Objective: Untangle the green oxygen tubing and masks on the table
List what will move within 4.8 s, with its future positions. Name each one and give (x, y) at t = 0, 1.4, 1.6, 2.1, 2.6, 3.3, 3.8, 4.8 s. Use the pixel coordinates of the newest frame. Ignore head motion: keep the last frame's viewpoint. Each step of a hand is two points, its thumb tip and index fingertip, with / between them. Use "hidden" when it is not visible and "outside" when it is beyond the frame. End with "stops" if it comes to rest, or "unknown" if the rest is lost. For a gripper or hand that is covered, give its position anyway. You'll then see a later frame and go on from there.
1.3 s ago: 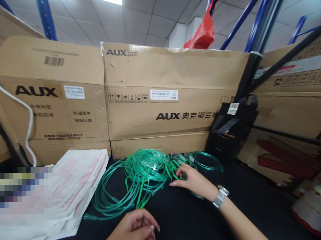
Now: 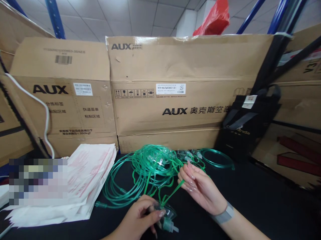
clear green oxygen mask: (167, 217) (160, 216) (160, 215) (159, 210) (159, 212) (161, 215) stops
green elastic strap: (173, 193) (164, 188) (167, 189) (175, 189) (162, 196) hidden hidden (176, 222)
left hand: (162, 210)/(153, 220) (158, 204)/(152, 220) (158, 202)/(154, 219) (156, 199)/(153, 215) (157, 202)/(154, 214) (160, 208)/(157, 219) (159, 208)/(156, 217) (158, 202)/(155, 214)
right hand: (187, 163)/(192, 177) (166, 196)/(167, 206) (169, 191)/(170, 201) (176, 177)/(177, 187) (161, 203)/(160, 198) (160, 204)/(170, 209) (162, 201)/(167, 206) (163, 198)/(168, 208)

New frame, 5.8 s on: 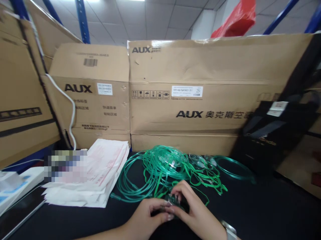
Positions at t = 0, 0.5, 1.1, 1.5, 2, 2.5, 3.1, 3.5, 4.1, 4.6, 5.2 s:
clear green oxygen mask: (172, 203) (177, 208) (178, 213) (173, 215) (168, 215) (168, 208) (178, 210) (176, 216) (173, 211) (179, 214) (178, 209)
green elastic strap: (202, 195) (201, 192) (203, 195) (204, 195) (204, 195) (204, 196) (194, 229) (202, 236) (197, 223) (203, 234) (169, 230)
left hand: (175, 216)/(179, 212) (178, 222)/(181, 223) (172, 209)/(175, 224) (171, 209)/(175, 222) (169, 206)/(171, 219) (166, 206)/(171, 215) (175, 224)/(175, 207) (174, 224)/(176, 216) (172, 213)/(172, 206) (173, 219)/(176, 214) (170, 206)/(171, 206)
right hand: (172, 206)/(172, 199) (175, 210)/(175, 207) (174, 216)/(174, 210) (171, 215)/(172, 213) (169, 218)/(170, 218) (164, 223)/(171, 228) (180, 186)/(185, 199) (178, 194)/(185, 205) (208, 165)/(211, 176) (179, 206)/(172, 194) (179, 198)/(175, 196)

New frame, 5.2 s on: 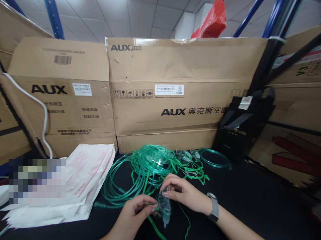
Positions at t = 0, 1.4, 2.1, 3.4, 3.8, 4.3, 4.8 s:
clear green oxygen mask: (164, 205) (170, 195) (165, 182) (195, 174) stops
green elastic strap: (156, 228) (158, 211) (180, 208) (162, 198) (185, 170) hidden hidden
clear green oxygen mask with tubing: (158, 159) (158, 159) (158, 159) (158, 159) (158, 159) (157, 160) (163, 136)
left hand: (157, 203)/(157, 203) (154, 214)/(150, 228) (160, 214)/(158, 202) (154, 197)/(155, 197) (154, 197)/(155, 197) (155, 198)/(147, 204) (160, 199)/(155, 203)
right hand: (164, 194)/(161, 192) (168, 179)/(175, 191) (171, 168)/(168, 177) (169, 203)/(166, 199) (189, 156)/(186, 156) (166, 162)/(166, 164) (166, 126)/(167, 131)

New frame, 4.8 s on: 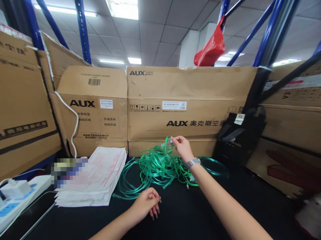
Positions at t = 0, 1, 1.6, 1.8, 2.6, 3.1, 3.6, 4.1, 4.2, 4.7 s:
clear green oxygen mask with tubing: (168, 145) (177, 108) (160, 182) (160, 185) (155, 193) (157, 190) (163, 181) (166, 177) (163, 182) (155, 190)
left hand: (164, 195)/(160, 200) (163, 194)/(159, 195) (148, 183)/(146, 175) (158, 195)/(156, 180) (153, 191)/(147, 196) (151, 189)/(150, 200) (149, 189)/(146, 200) (150, 185)/(147, 185) (151, 188)/(149, 179) (157, 196)/(156, 189)
right hand: (171, 136)/(171, 141) (182, 105)/(183, 110) (167, 172)/(168, 176) (168, 180)/(167, 184) (161, 189)/(160, 197) (160, 185)/(162, 193) (168, 175)/(170, 182) (173, 172)/(172, 179) (169, 178)/(169, 185) (163, 191)/(158, 184)

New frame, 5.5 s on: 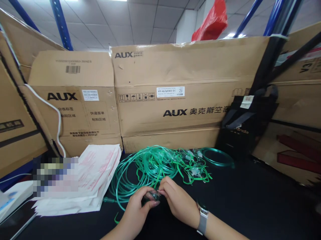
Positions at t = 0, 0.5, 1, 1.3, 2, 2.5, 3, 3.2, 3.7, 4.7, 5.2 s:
left hand: (156, 201)/(158, 194) (156, 201)/(159, 193) (155, 198)/(157, 191) (158, 203)/(156, 195) (158, 202)/(155, 196) (158, 203)/(155, 197) (159, 203)/(155, 200) (159, 202)/(155, 200) (160, 203)/(155, 201) (162, 201)/(155, 200) (160, 203)/(154, 200)
right hand: (163, 191)/(159, 195) (163, 189)/(159, 194) (162, 186)/(159, 189) (158, 188)/(163, 194) (157, 188)/(161, 194) (157, 190)/(161, 196) (157, 190)/(162, 196) (157, 190)/(162, 196) (158, 194)/(161, 198) (159, 188)/(163, 196) (157, 190)/(160, 197)

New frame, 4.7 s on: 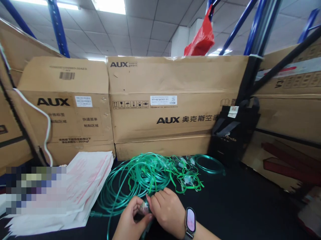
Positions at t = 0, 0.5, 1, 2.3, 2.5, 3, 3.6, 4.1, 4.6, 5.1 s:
clear green oxygen mask with tubing: (144, 208) (143, 207) (142, 204) (142, 203) (141, 200) (141, 200) (141, 200) (142, 199) (143, 199) (141, 204)
left hand: (153, 212)/(146, 211) (151, 214)/(144, 211) (147, 210)/(142, 209) (141, 199)/(142, 196) (140, 197)/(141, 194) (139, 195)/(142, 192) (138, 195)/(142, 191) (138, 195)/(141, 192) (143, 202)/(143, 192) (149, 211)/(147, 204)
right hand: (149, 198)/(153, 207) (148, 200)/(151, 207) (148, 197)/(148, 201) (149, 198)/(151, 200) (150, 202)/(151, 198) (151, 199)/(150, 197) (152, 195)/(149, 200) (151, 196)/(148, 202) (154, 191)/(152, 186) (150, 202)/(147, 197)

